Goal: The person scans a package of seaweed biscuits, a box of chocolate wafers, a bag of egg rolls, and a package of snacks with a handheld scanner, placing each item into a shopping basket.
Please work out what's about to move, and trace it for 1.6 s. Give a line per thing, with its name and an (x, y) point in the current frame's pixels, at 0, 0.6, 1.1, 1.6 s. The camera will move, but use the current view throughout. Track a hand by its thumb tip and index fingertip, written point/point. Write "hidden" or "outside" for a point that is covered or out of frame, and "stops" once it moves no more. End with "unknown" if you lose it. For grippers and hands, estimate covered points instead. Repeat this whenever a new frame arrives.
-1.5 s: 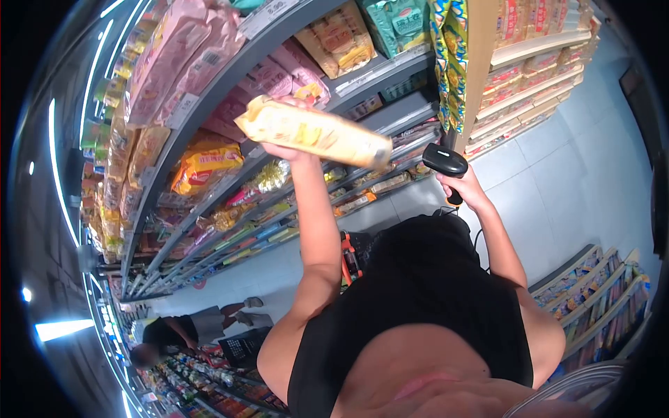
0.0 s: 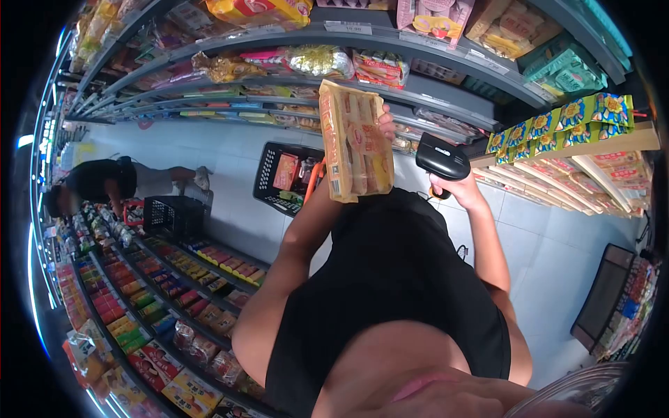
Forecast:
yellow biscuit package: (355, 142) (366, 145) (353, 161) (354, 133)
black handheld barcode scanner: (442, 159) (442, 166) (404, 200) (429, 178)
left hand: (356, 109)/(386, 111) (361, 119)/(386, 124) (333, 125)/(355, 130) (348, 134)/(358, 129)
right hand: (429, 179)/(430, 165) (430, 184)/(431, 175) (406, 223)/(402, 201) (421, 198)/(420, 180)

